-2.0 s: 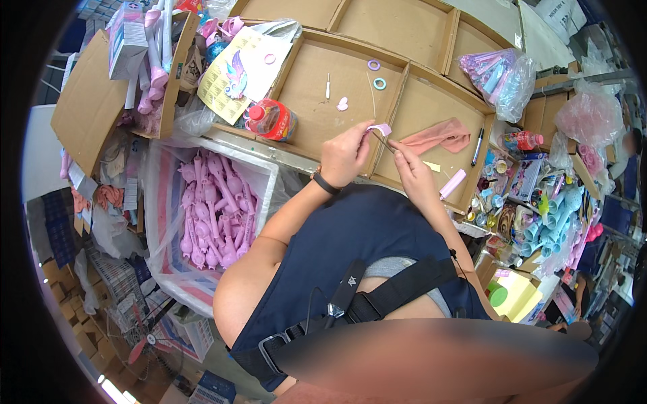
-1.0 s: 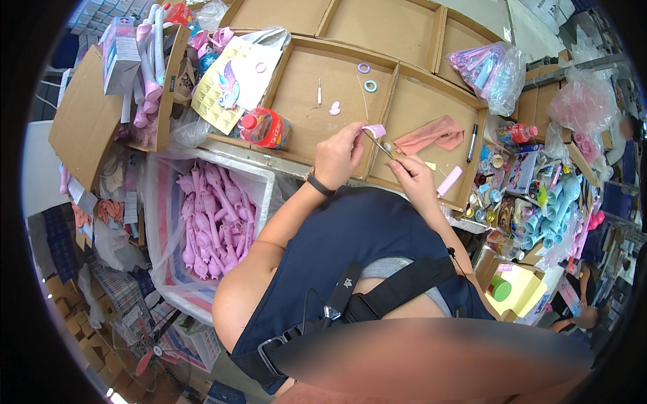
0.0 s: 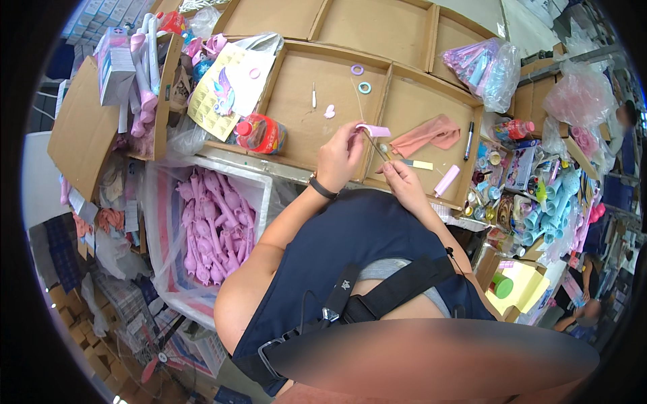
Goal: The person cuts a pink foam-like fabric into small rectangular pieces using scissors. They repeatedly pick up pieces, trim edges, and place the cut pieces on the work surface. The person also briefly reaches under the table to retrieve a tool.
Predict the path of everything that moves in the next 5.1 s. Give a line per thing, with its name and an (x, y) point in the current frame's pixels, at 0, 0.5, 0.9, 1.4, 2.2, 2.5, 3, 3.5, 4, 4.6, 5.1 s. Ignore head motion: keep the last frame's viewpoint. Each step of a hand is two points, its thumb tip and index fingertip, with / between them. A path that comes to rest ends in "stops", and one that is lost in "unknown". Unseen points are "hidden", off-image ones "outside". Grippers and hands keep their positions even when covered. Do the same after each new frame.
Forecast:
pink curved plastic cover: (376, 130) (374, 136) (373, 135) (373, 132) (373, 129) (373, 129) (373, 128) (366, 124) (414, 173) (399, 169) (401, 175)
second pink curved plastic cover: hidden hidden hidden hidden hidden hidden hidden hidden (367, 173) (375, 186) (374, 194)
thin metal hand file: (380, 150) (388, 157) (389, 158) (385, 157) (394, 153) (390, 153) (391, 153) (393, 163) (416, 164) (450, 165) (446, 157)
left hand: (358, 137)/(359, 123) (359, 139)/(363, 126) (359, 140)/(365, 128) (359, 139)/(365, 127) (357, 136)/(362, 122) (355, 137)/(360, 123) (354, 136)/(358, 121) (350, 133)/(352, 119) (375, 173)/(388, 140) (384, 190)/(389, 157) (388, 198)/(391, 184)
right hand: (384, 166)/(379, 172) (402, 162)/(390, 178) (403, 161)/(397, 172) (393, 167)/(386, 171) (406, 166)/(412, 149) (403, 166)/(412, 146) (400, 167)/(412, 147) (405, 169)/(399, 159) (428, 159)/(416, 156) (421, 168)/(415, 162) (422, 169)/(413, 165)

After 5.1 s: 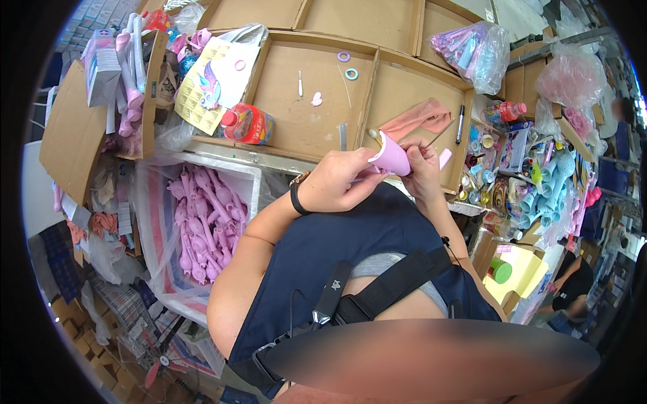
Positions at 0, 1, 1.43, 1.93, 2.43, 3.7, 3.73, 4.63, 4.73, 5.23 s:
pink curved plastic cover: (391, 157) (353, 116) (352, 112) (351, 110) (352, 107) stops
second pink curved plastic cover: (364, 177) (334, 153) (338, 149) (340, 150) hidden hidden hidden hidden hidden hidden
thin metal hand file: (437, 137) (385, 155) (387, 153) (386, 152) (389, 150) (387, 139) (386, 140) (385, 142) (379, 138) (388, 140)
left hand: (378, 181)/(381, 165) (353, 139)/(351, 122) (354, 136)/(351, 119) (353, 135)/(347, 121) (350, 134)/(349, 125) (350, 132)/(349, 126) (349, 132)/(348, 125) (347, 132)/(344, 125) (349, 130)/(346, 125) (351, 132)/(350, 128)
right hand: (413, 150)/(404, 146) (405, 176)/(389, 178) (410, 167)/(392, 174) (410, 166)/(391, 175) (413, 156)/(399, 166) (404, 151)/(391, 165) (401, 153)/(393, 160) (392, 154)/(386, 153) (396, 152)/(385, 157) (395, 151)/(395, 144)

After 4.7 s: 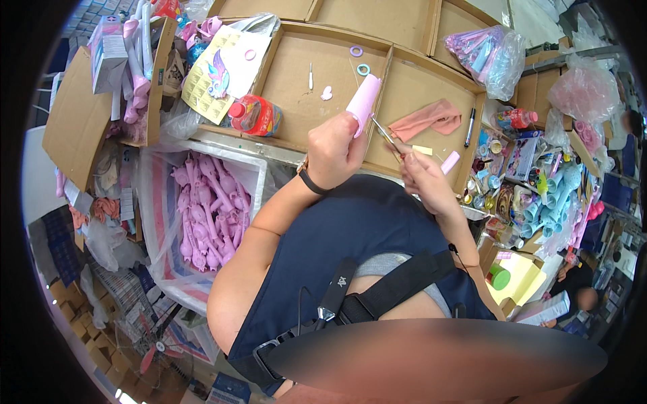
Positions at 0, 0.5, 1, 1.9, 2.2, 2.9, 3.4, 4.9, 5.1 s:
pink curved plastic cover: (363, 102) (367, 103) (362, 101) (364, 96) (362, 96) (359, 95) (360, 93) (397, 117) (426, 105)
thin metal hand file: (389, 138) (398, 141) (394, 143) (390, 144) (393, 136) (392, 136) (393, 131) (409, 141) (411, 135)
left hand: (359, 130)/(357, 125) (361, 131)/(360, 128) (358, 128)/(356, 125) (358, 120)/(358, 107) (357, 118)/(355, 105) (355, 120)/(354, 114) (357, 115)/(355, 109) (391, 123)/(395, 119) (386, 127)/(391, 123)
right hand: (405, 154)/(393, 158) (404, 153)/(404, 146) (399, 157)/(403, 147) (403, 150)/(382, 163) (398, 155)/(392, 159) (399, 154)/(400, 145) (405, 147)/(401, 145) (425, 128)/(412, 130) (441, 125)/(435, 125)

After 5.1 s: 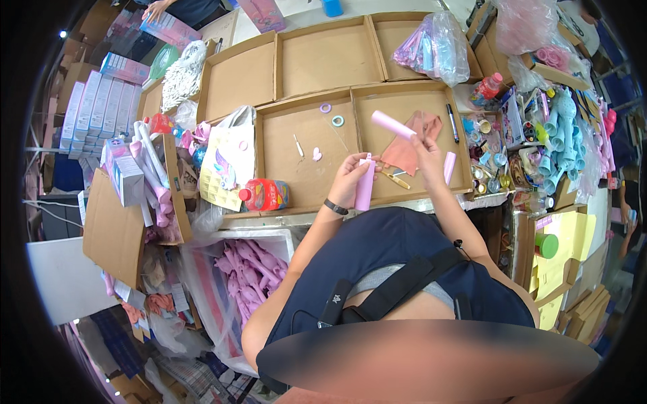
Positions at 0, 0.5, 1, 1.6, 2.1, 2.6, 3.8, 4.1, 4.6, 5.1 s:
pink curved plastic cover: (394, 126) (392, 166) (366, 169) (412, 140) (389, 162) (392, 170) (371, 168) (349, 156) (340, 153) (341, 154)
second pink curved plastic cover: (365, 185) (382, 192) (366, 183) (376, 174) (379, 199) (384, 191) (367, 186) hidden hidden hidden
thin metal hand file: (393, 159) (387, 143) (385, 168) hidden hidden hidden (405, 149) (401, 157) (385, 174) (384, 174)
left hand: (366, 162)/(371, 157) (383, 176)/(385, 176) (357, 156)/(367, 156) (378, 178)/(379, 163) (387, 185)/(393, 176) (392, 194)/(393, 180) (380, 183)/(385, 176) (362, 169)/(363, 160) (355, 165)/(356, 158) (356, 164)/(357, 158)
right hand: (415, 137)/(412, 139) (389, 154)/(392, 152) (375, 179)/(377, 181) (412, 148)/(408, 128) (391, 158)/(380, 146) (393, 160)/(378, 152) (409, 149)/(403, 147) (415, 171)/(405, 162) (405, 188)/(402, 177) (404, 187)/(399, 178)

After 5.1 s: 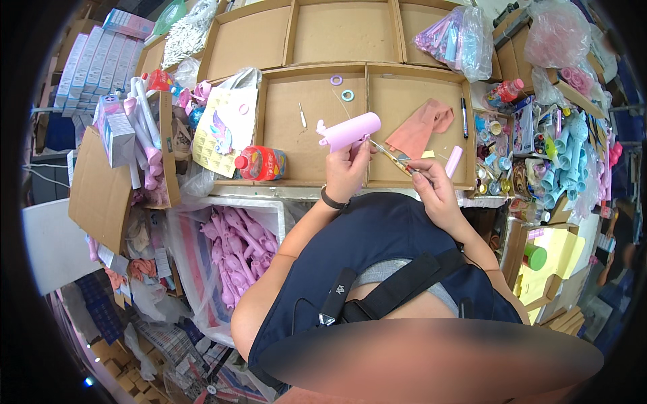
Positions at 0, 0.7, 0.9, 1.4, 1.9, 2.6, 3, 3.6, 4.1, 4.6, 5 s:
pink curved plastic cover: (351, 131) (352, 130) (347, 133) (342, 128) (344, 125) (345, 117) (346, 115) (343, 118) (340, 121) (340, 123) (346, 122)
thin metal hand file: (395, 160) (396, 159) (393, 153) (383, 155) (384, 151) (380, 145) (384, 149) (383, 150) (379, 155) (374, 152) (383, 147)
left hand: (366, 145)/(368, 138) (367, 143)/(371, 139) (362, 146)/(364, 140) (353, 140)/(353, 136) (354, 136)/(354, 132) (358, 127)/(356, 123) (358, 129)/(360, 130) (355, 130)/(355, 125) (352, 134)/(354, 133) (353, 135)/(356, 132) (358, 135)/(360, 133)
right hand: (415, 177)/(410, 167) (413, 176)/(409, 166) (415, 170)/(406, 161) (392, 169)/(383, 175) (395, 155)/(384, 168) (385, 154)/(379, 164) (391, 154)/(380, 168) (388, 157)/(380, 174) (383, 161)/(375, 178) (384, 161)/(374, 173) (389, 159)/(383, 162)

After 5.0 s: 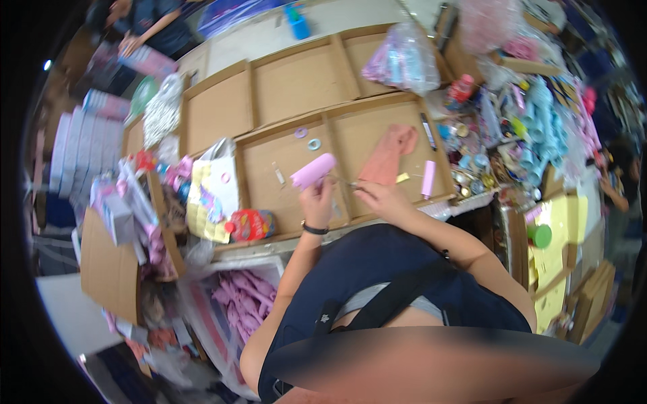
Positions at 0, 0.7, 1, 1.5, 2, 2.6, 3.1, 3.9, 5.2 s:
pink curved plastic cover: (313, 171) (318, 171) (318, 172) (317, 174) (322, 178) (327, 179) (329, 180) (342, 171) (304, 220)
second pink curved plastic cover: hidden hidden hidden hidden hidden hidden (337, 212) (352, 206) (300, 231)
thin metal hand file: (351, 185) (350, 185) (355, 186) (354, 188) (355, 193) (358, 192) (362, 189) (395, 179) hidden
left hand: (327, 180)/(329, 178) (329, 180)/(328, 175) (330, 180)/(328, 174) (330, 182)/(330, 177) (332, 187)/(333, 185) (336, 188)/(337, 186) (338, 189)/(336, 185) (353, 181)/(356, 177) (298, 204)/(299, 207)
right hand: (359, 194)/(355, 198) (363, 190)/(359, 199) (365, 196)/(364, 194) (367, 190)/(366, 204) (361, 193)/(358, 213) (362, 197)/(363, 199) (366, 199)/(367, 197) (387, 179)/(381, 177) (518, 102)/(526, 106)

